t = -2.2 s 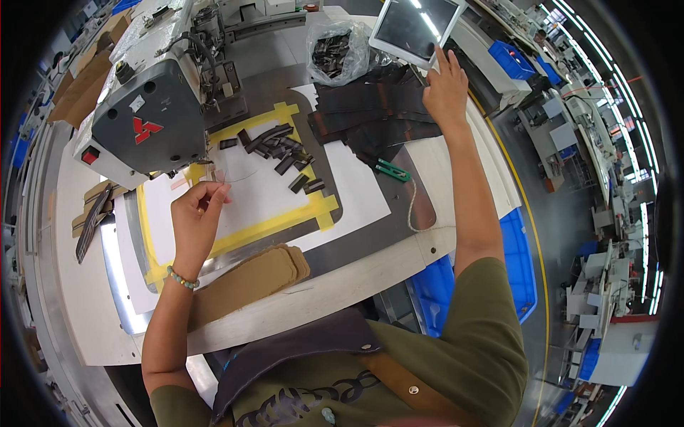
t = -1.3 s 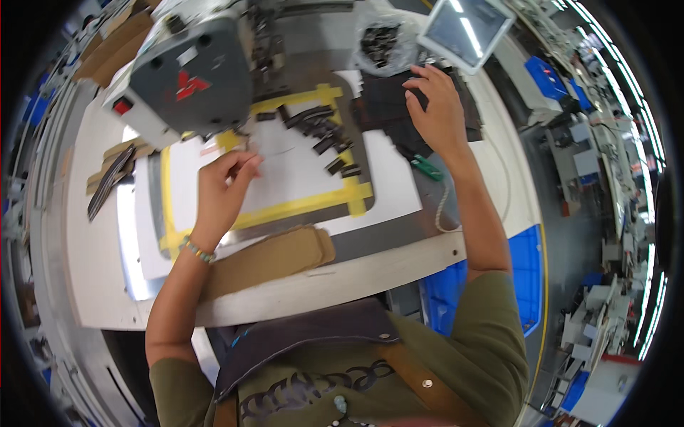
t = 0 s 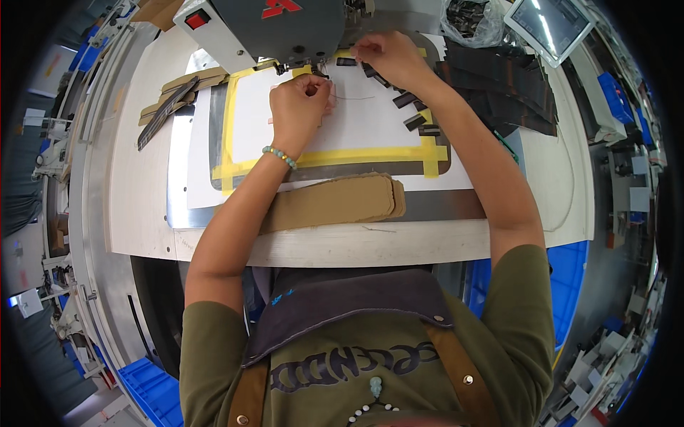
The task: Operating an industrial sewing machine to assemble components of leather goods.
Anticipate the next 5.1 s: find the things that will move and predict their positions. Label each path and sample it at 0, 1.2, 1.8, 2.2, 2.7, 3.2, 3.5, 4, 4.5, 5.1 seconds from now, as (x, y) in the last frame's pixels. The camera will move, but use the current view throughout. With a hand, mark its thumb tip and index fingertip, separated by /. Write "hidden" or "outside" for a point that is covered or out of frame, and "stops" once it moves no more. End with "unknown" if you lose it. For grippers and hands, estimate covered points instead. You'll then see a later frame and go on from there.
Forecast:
right hand: (354, 55)/(355, 55) (343, 64)/(345, 62) stops

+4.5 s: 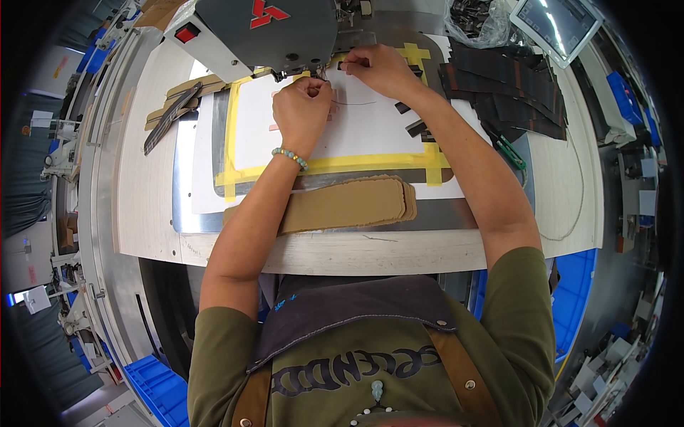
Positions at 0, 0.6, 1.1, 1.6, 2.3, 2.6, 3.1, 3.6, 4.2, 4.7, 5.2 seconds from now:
thin dark sewing thread: (346, 104) (347, 104) (346, 104) (346, 102) (347, 102) (347, 101) (323, 101) (307, 98) (322, 101) stops
left hand: (327, 85)/(327, 90) (327, 86)/(327, 91) (327, 85)/(328, 90) (326, 84)/(322, 85) (329, 84)/(328, 88) (329, 95)/(325, 85) (324, 110)/(332, 95) (315, 97)/(319, 88) (317, 94)/(313, 92) stops
right hand: (345, 69)/(347, 65) (345, 69)/(347, 66) (343, 68)/(346, 66) (335, 79)/(328, 73) (337, 75)/(333, 72) (348, 74)/(345, 69) (364, 138)/(366, 136) (348, 104)/(346, 99) (346, 75)/(345, 73) (338, 76)/(338, 72) (337, 81)/(338, 76)

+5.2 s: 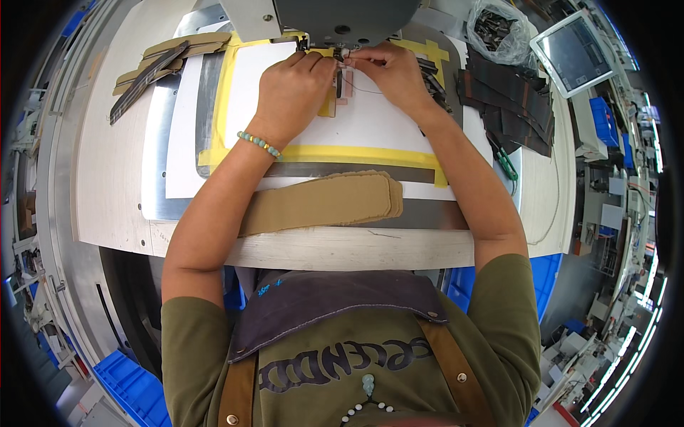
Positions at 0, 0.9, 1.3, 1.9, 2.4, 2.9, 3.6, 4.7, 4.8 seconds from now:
thin dark sewing thread: (359, 90) (357, 90) (352, 90) (365, 90) (363, 87) (365, 86) (423, 86) (349, 66) (345, 65)
left hand: (329, 70)/(328, 67) (332, 70)/(331, 66) (332, 71)/(330, 68) (341, 86)/(340, 80) (335, 76)/(332, 72) (334, 67)/(335, 62) unknown
right hand: (351, 63)/(351, 58) (351, 70)/(351, 65) (353, 69)/(356, 65) (378, 87)/(375, 82) (349, 71)/(351, 68) (369, 72)/(369, 73) (556, 124)/(558, 111) (356, 70)/(360, 63) (348, 68)/(353, 63)

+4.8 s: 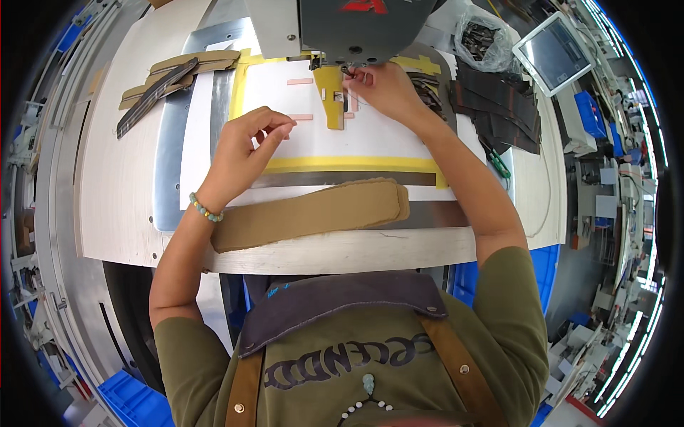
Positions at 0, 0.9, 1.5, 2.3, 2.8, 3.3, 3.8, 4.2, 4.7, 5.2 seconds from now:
tan fabric strip: (305, 215) (305, 215) (305, 215) (311, 201) (306, 204) (264, 155) (272, 150) (105, 118) (245, 123) (259, 121)
thin dark sewing thread: (353, 82) (371, 84) (371, 84) (371, 84) (371, 84) (371, 84) hidden hidden hidden hidden
left hand: (287, 129)/(290, 129) (326, 406)/(393, 413) (162, 83)/(163, 74) (324, 216)/(326, 169) (335, 203)/(338, 185) (173, 146)/(174, 127) (263, 128)/(262, 129) (88, 90)/(90, 89) (283, 101)/(283, 98) (286, 93)/(287, 94)
right hand: (351, 85)/(354, 80) (400, 110)/(388, 94) (436, 96)/(429, 87) (375, 201)/(373, 180) (382, 191)/(384, 186) (322, 143)/(322, 142) (306, 136)/(314, 133) (372, 126)/(368, 98) (363, 120)/(362, 103) (369, 115)/(366, 104)

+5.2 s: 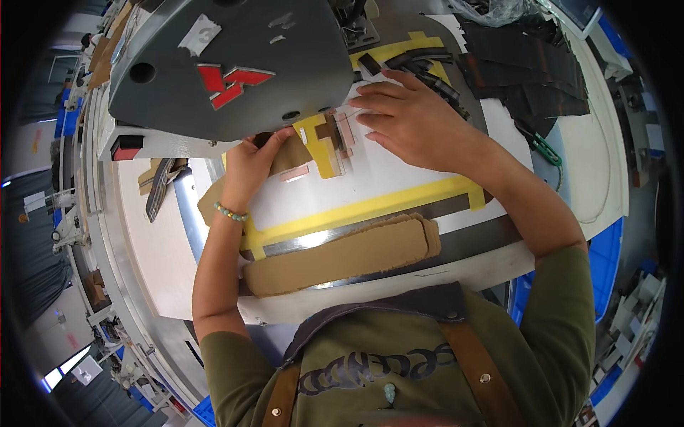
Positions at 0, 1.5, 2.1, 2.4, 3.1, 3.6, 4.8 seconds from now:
tan fabric strip: (271, 162) (277, 161) (274, 161) (252, 162) (270, 153) (268, 154) (265, 157)
left hand: (281, 134)/(283, 133) (294, 131)/(293, 125) (295, 132)/(289, 127) (241, 161)/(229, 155) (271, 203)/(265, 163) (293, 212)/(279, 163) (286, 205)/(270, 162)
right hand: (375, 137)/(368, 123) (376, 132)/(373, 126) (366, 157)/(347, 132) (364, 159)/(345, 135) (381, 126)/(365, 108) (373, 160)/(351, 141) (374, 161)/(351, 148)

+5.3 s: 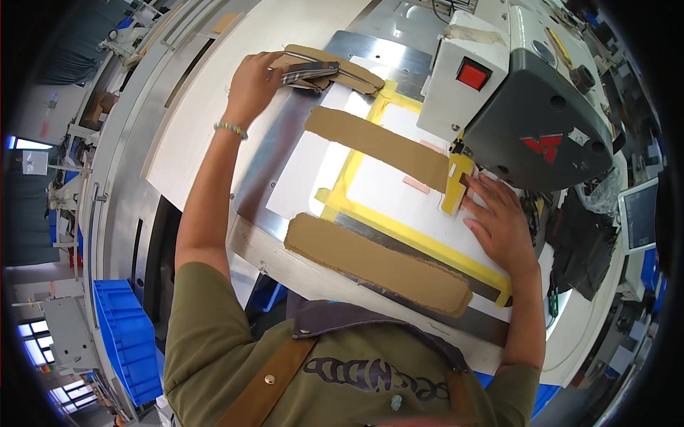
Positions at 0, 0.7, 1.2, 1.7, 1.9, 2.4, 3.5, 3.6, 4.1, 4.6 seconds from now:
plaid zipper panel: (300, 74) (292, 75) (374, 227) (372, 256) (350, 218) (393, 148) (423, 159) stops
left hand: (292, 74)/(287, 56) (279, 68)/(277, 70) (367, 219)/(366, 208) (374, 247)/(374, 240) (349, 199)/(351, 195) (391, 134)/(386, 134) (405, 152)/(409, 139) (401, 167)/(418, 150) (399, 202)/(427, 173) (393, 199)/(423, 171)
right hand: (469, 222)/(466, 201) (490, 227)/(485, 208) (427, 236)/(426, 226) (391, 268)/(394, 243) (447, 282)/(444, 272) (517, 277)/(515, 274) (459, 229)/(458, 205) (460, 229)/(458, 204) stops

